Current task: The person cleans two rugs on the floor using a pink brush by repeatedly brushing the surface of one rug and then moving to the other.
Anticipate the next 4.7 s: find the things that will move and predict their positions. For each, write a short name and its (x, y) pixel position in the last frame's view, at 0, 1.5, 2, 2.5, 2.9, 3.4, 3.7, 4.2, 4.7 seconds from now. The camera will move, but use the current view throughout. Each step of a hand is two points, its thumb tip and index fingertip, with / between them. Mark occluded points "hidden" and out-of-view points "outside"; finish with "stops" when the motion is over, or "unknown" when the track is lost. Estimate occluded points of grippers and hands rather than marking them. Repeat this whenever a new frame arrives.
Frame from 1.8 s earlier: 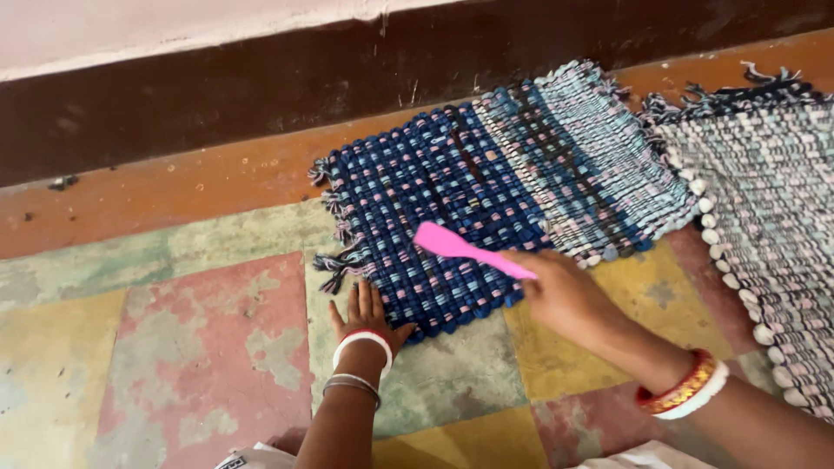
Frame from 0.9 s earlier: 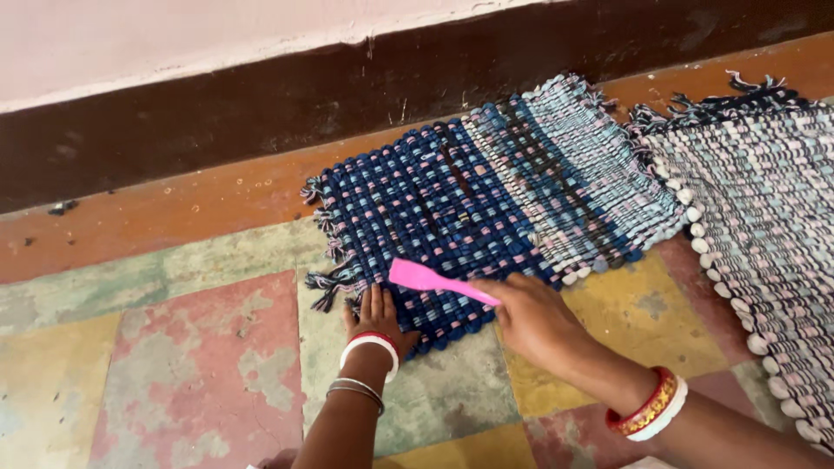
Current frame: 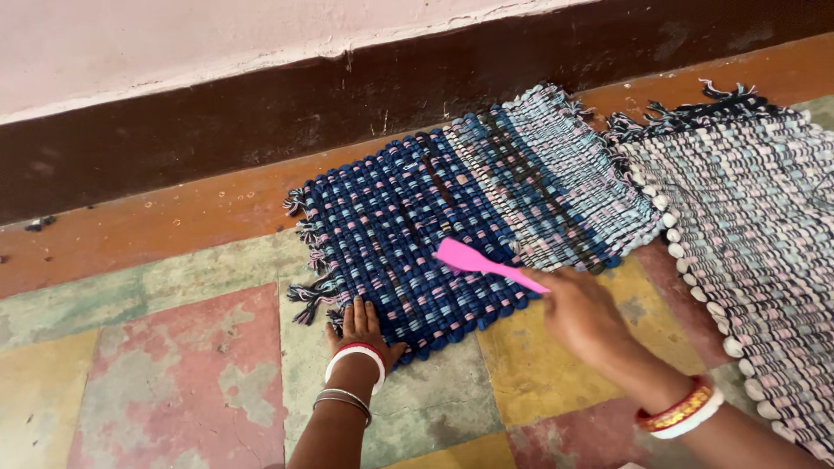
pink brush: (490, 266) (507, 262) (488, 266) (482, 272) (470, 259) (536, 238) (466, 277) (547, 244) (514, 244)
blue woven rug: (469, 212) (454, 219) (446, 220) (445, 224) (445, 223) (447, 227) (444, 226) (447, 225) (439, 226)
left hand: (404, 346)/(367, 302) (405, 328)/(377, 287) (401, 330)/(370, 291) (400, 335)/(371, 293) (399, 333)/(371, 292) (399, 335)/(371, 293) (398, 334)/(369, 293) (400, 333)/(370, 294) (403, 319)/(359, 289)
right hand: (549, 300)/(523, 271) (565, 297)/(539, 261) (551, 299)/(534, 272) (537, 290)/(501, 263) (540, 287)/(517, 255) (587, 254)/(556, 225) (515, 289)/(483, 262) (600, 264)/(572, 240) (579, 277)/(554, 248)

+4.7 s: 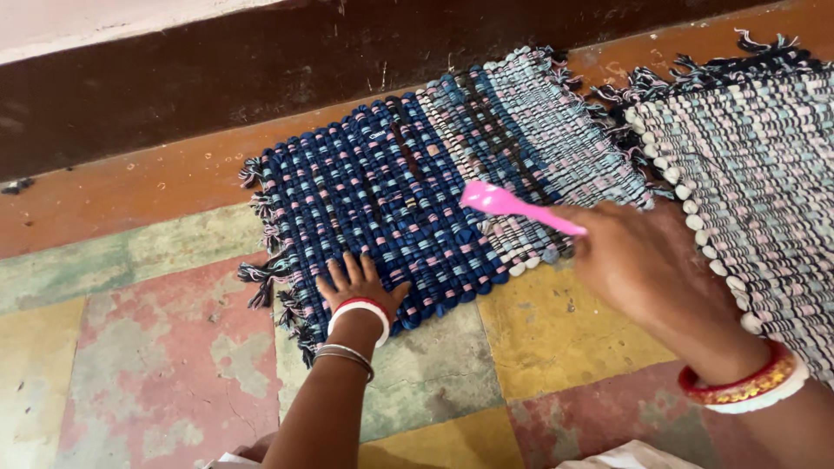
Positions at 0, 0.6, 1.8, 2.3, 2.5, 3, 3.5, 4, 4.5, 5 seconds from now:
pink brush: (521, 207) (542, 200) (564, 198) (586, 199) (512, 213) (573, 203) (579, 208) (557, 202) (490, 230) (525, 212)
blue woven rug: (443, 190) (437, 183) (436, 189) (435, 189) (436, 190) (435, 189) (434, 186) (417, 188) (410, 205) (407, 207)
left hand: (405, 286)/(361, 255) (445, 293)/(398, 243) (447, 296)/(395, 244) (446, 295)/(396, 244) (448, 294)/(397, 244) (448, 295)/(396, 245) (446, 296)/(394, 243) (420, 296)/(374, 250) (438, 288)/(402, 241) (460, 292)/(412, 248)
right hand: (589, 242)/(564, 211) (616, 237)/(591, 214) (629, 235)/(606, 212) (628, 225)/(606, 199) (576, 258)/(563, 228) (622, 231)/(603, 209) (636, 235)/(609, 209) (610, 223)/(590, 199) (551, 261)/(530, 234) (581, 253)/(564, 219)

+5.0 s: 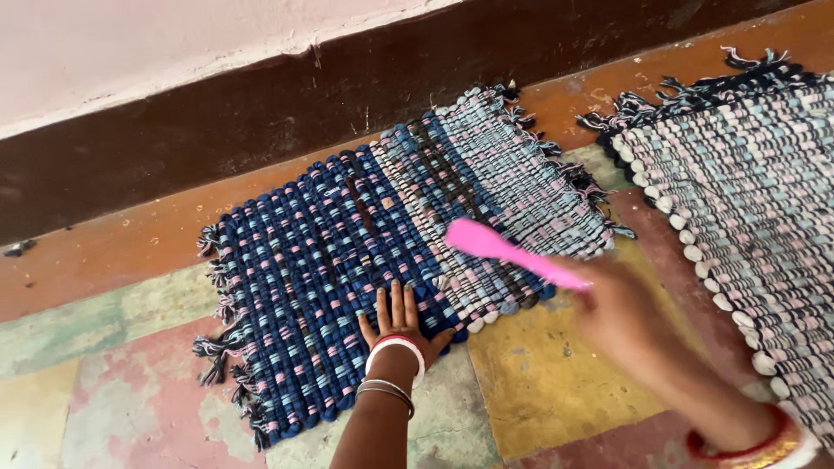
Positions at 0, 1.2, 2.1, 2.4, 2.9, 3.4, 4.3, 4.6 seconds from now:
pink brush: (513, 254) (495, 258) (555, 245) (536, 233) (597, 229) (574, 231) (583, 228) (538, 261)
left hand: (455, 333)/(405, 287) (457, 332)/(408, 288) (450, 332)/(403, 285) (450, 328)/(402, 282) (451, 332)/(403, 284) (451, 329)/(404, 283) (470, 311)/(419, 272) (487, 312)/(451, 268)
right hand: (574, 297)/(555, 260) (568, 304)/(538, 270) (619, 276)/(588, 246) (602, 268)/(585, 248) (661, 260)/(641, 233) (630, 261)/(613, 239) (645, 263)/(614, 226) (601, 299)/(571, 267)

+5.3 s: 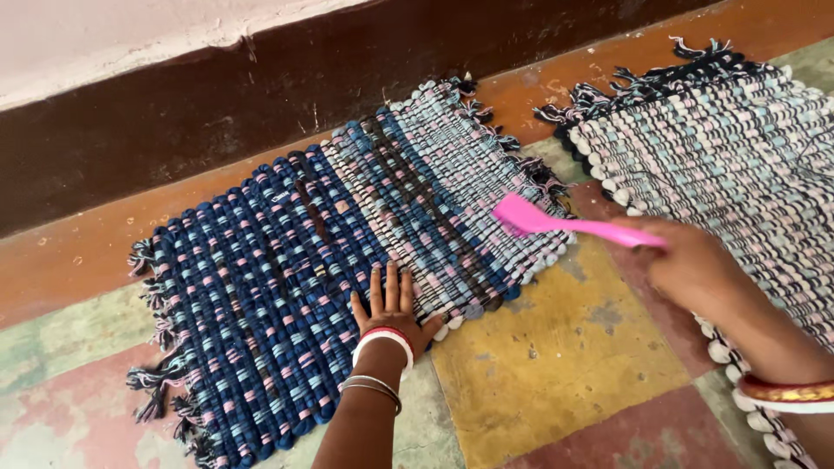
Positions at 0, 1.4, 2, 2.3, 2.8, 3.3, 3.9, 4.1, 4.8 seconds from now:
pink brush: (571, 225) (606, 201) (403, 280) (349, 298) (388, 261) (334, 325) (374, 302) (322, 323) (304, 349)
blue woven rug: (348, 254) (352, 255) (366, 246) (374, 245) (411, 227) stops
left hand: (443, 315)/(405, 270) (427, 330)/(405, 279) (301, 355)/(252, 324) (283, 365)/(215, 346) (345, 356)/(287, 317) (330, 372)/(270, 338) (328, 371)/(278, 337) (333, 370)/(286, 335) (334, 376)/(287, 335)
right hand: (650, 267)/(617, 235) (668, 229)/(642, 202) (468, 300)/(438, 275) (415, 316)/(387, 292) (452, 286)/(429, 258) (396, 340)/(365, 316) (441, 323)/(405, 290) (394, 344)/(355, 316) (369, 373)/(340, 345)

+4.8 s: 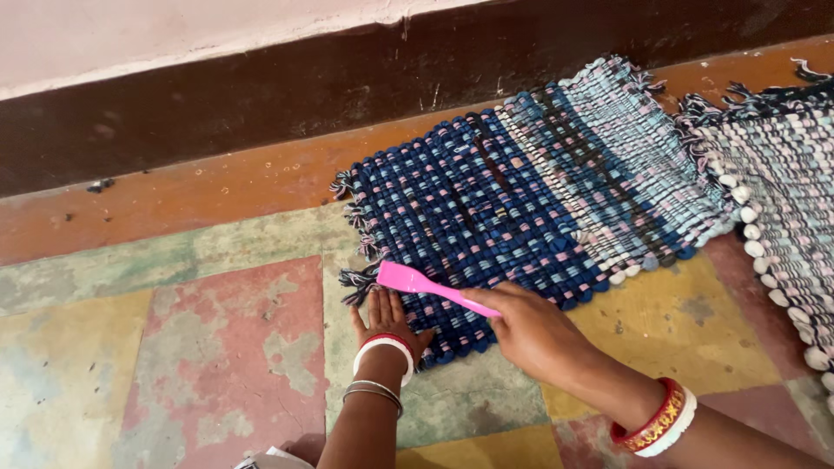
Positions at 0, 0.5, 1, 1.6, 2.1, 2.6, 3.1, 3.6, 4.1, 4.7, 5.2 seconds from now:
pink brush: (435, 289) (468, 267) (536, 231) (545, 238) (489, 268) (444, 271) (482, 253) (510, 247) (526, 250) (464, 261) (435, 286)
left hand: (431, 331)/(391, 289) (435, 328)/(393, 288) (432, 329)/(391, 288) (432, 344)/(388, 290) stops
right hand: (492, 319)/(467, 291) (527, 297)/(502, 266) (591, 262)/(569, 237) (602, 264)/(575, 236) (555, 302)/(526, 272) (506, 307)/(482, 278) (541, 296)/(517, 264) (566, 285)/(537, 257) (585, 293)/(558, 260) (523, 297)/(497, 268) (499, 327)/(474, 291)

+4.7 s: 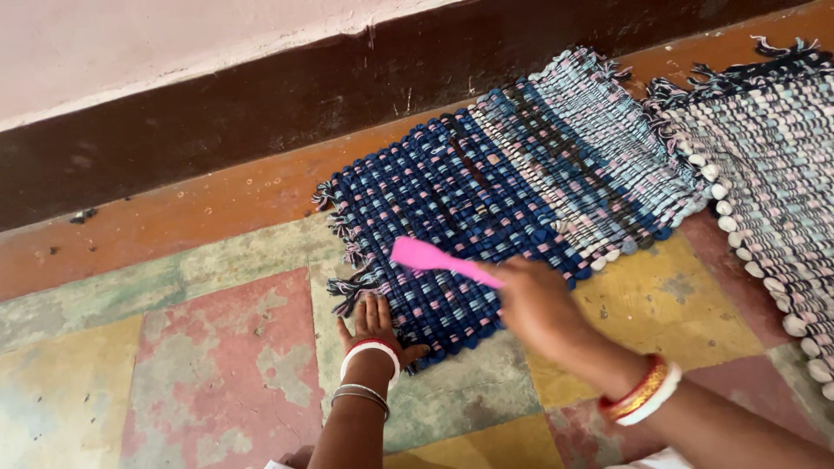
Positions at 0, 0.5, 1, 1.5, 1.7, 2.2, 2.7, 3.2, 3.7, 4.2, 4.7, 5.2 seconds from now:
pink brush: (448, 263) (422, 290) (481, 246) (521, 239) (522, 247) (519, 280) (525, 286) (489, 316) (499, 296) (569, 243) (567, 255) (512, 282)
blue woven rug: (504, 201) (506, 199) (502, 200) (500, 200) (501, 202) (488, 235) stops
left hand: (427, 351)/(379, 296) (429, 348)/(379, 293) (428, 347)/(380, 294) (427, 349)/(379, 296) (425, 354)/(375, 298) (438, 400)/(398, 309) (461, 389)/(397, 310) (463, 379)/(407, 311) (464, 395)/(406, 313) (462, 401)/(406, 313) stops
right hand: (510, 294)/(482, 268) (487, 326)/(461, 293) (538, 277)/(517, 250) (583, 268)/(558, 243) (576, 276)/(550, 252) (580, 308)/(552, 283) (598, 307)/(560, 278) (557, 327)/(526, 300) (571, 316)/(543, 290) (627, 273)/(604, 246) (637, 277)/(606, 251) (588, 314)/(557, 286)

